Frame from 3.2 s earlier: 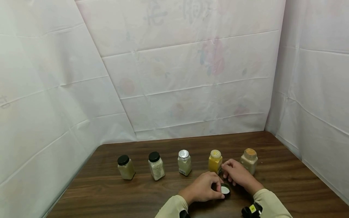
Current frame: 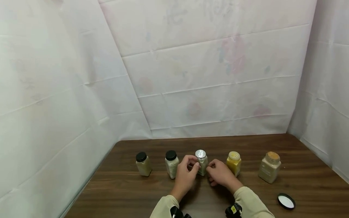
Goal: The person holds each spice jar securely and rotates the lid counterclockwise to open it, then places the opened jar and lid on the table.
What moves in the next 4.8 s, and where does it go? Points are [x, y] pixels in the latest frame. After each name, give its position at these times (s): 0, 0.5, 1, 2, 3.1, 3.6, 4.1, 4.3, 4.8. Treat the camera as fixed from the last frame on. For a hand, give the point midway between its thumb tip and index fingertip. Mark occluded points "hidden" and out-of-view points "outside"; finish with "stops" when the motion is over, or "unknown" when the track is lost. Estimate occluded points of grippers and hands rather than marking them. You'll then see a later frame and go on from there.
left hand: [193, 163] [190, 160] [192, 158] [193, 154] stops

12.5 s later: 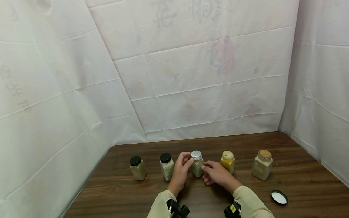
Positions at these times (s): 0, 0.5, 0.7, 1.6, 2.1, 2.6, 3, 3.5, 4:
silver metal jar lid: [196, 155] [196, 154] [196, 155] [195, 153] [193, 151] [191, 151] [188, 155] [185, 162] [189, 168]
left hand: [188, 157] [190, 156] [191, 155] [190, 155] [188, 153] [186, 153] [183, 157] [180, 164] [185, 170]

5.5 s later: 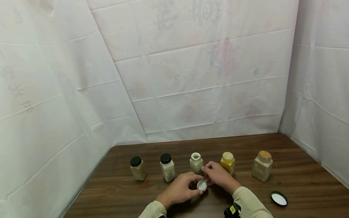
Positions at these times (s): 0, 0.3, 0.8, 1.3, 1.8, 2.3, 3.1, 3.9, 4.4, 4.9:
left hand: [199, 186] [200, 187] [199, 188] [199, 188] [196, 186] [186, 177] [168, 171] [155, 166] stops
right hand: [198, 170] [198, 170] [197, 172] [198, 172] [197, 172] [195, 172] [185, 178] [167, 174] [168, 176] [169, 171]

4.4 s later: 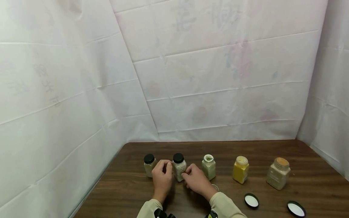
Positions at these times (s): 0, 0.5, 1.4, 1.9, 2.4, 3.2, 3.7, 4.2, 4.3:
left hand: [166, 164] [166, 163] [168, 161] [171, 158] stops

